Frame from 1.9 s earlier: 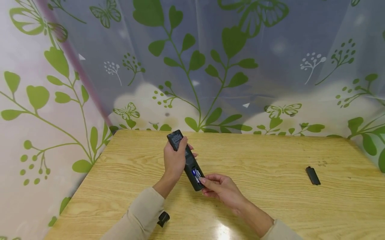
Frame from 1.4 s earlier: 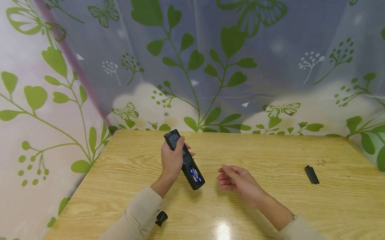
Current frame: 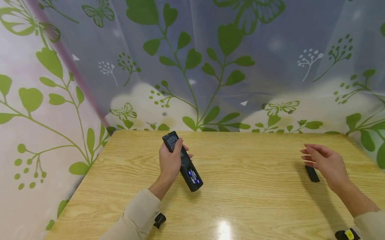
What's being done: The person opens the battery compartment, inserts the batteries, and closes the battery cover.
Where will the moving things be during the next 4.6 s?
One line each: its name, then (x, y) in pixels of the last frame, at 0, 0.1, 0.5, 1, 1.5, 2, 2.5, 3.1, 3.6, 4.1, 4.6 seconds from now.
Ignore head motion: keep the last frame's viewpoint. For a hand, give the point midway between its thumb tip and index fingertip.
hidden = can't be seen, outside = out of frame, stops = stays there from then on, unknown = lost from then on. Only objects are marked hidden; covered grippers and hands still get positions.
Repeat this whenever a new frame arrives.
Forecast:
black battery cover: (312, 174) (312, 174) (312, 174) (310, 171) (309, 168) (308, 167) (293, 167) (262, 164) (230, 166) (205, 171) (195, 174)
right hand: (300, 146) (302, 147) (301, 154) (298, 163) (299, 165) (298, 165) (282, 161) (254, 157) (224, 161) (200, 167) (192, 172)

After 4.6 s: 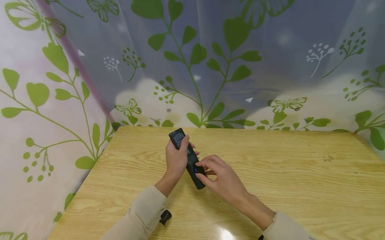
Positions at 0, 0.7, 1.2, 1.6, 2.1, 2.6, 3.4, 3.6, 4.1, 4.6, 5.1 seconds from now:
right hand: (196, 169) (197, 170) (198, 169) (198, 169) (198, 169) (198, 168) (203, 165) (203, 166) (204, 166) (204, 167) (202, 168)

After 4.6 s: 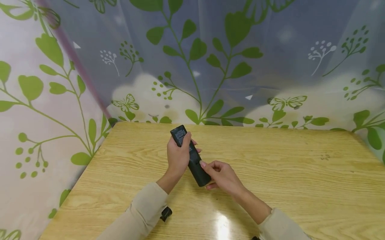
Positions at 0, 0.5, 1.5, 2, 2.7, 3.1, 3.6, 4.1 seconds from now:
black remote control: (192, 155) (191, 155) (193, 155) (194, 155) (199, 154) (199, 151) (201, 151) (203, 153)
left hand: (190, 132) (189, 132) (189, 133) (191, 133) (188, 132) (193, 136) (195, 138) (195, 139)

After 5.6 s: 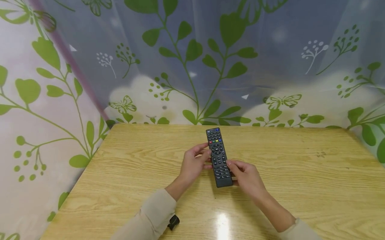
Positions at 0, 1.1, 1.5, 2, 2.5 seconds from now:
black remote control: (219, 157) (226, 167) stops
left hand: (210, 146) (218, 157) (218, 159) stops
right hand: (223, 160) (231, 167) stops

